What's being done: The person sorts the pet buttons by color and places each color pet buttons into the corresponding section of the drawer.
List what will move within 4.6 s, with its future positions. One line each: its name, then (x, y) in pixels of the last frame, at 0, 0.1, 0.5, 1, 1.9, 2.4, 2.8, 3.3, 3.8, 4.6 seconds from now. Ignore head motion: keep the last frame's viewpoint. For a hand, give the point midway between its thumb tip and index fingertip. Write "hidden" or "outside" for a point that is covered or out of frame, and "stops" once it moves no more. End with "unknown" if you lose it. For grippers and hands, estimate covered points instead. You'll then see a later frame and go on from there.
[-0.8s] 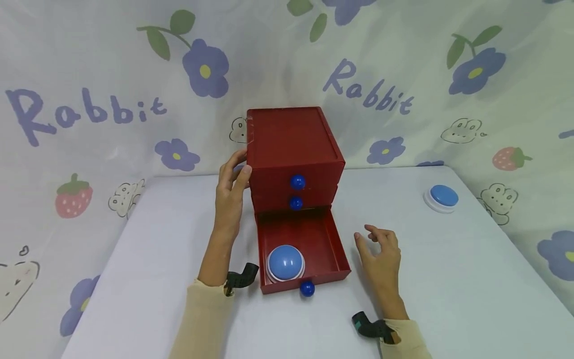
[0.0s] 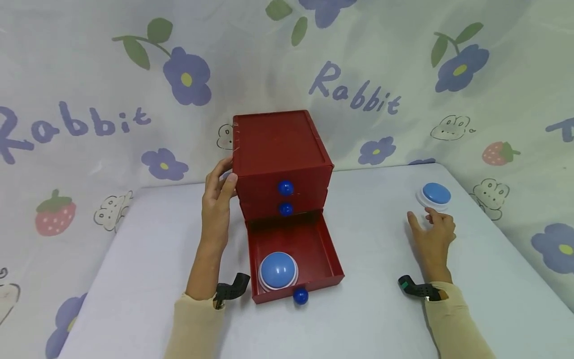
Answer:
blue pet button with white base: (435, 195) (435, 195) (435, 195) (435, 195) (423, 195) (406, 204) (399, 207) (389, 212) (377, 219) (349, 234)
right hand: (411, 212) (417, 210) (431, 206) (434, 200) (421, 200) (405, 207) (397, 212) (387, 219) (374, 226) (348, 242)

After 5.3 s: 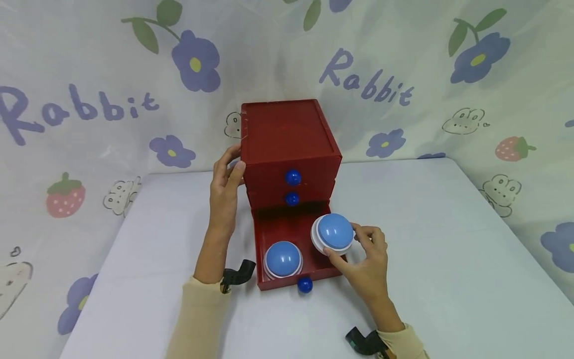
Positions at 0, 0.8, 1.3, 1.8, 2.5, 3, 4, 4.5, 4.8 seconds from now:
blue pet button with white base: (334, 233) (303, 233) stops
red drawer with blue knob: (300, 246) (300, 246) (300, 246) (299, 246) (298, 239) (296, 232) (294, 224) stops
right hand: (329, 239) (320, 248) (303, 290) (298, 291) (295, 278) (293, 264) (288, 246) (287, 240) (287, 236)

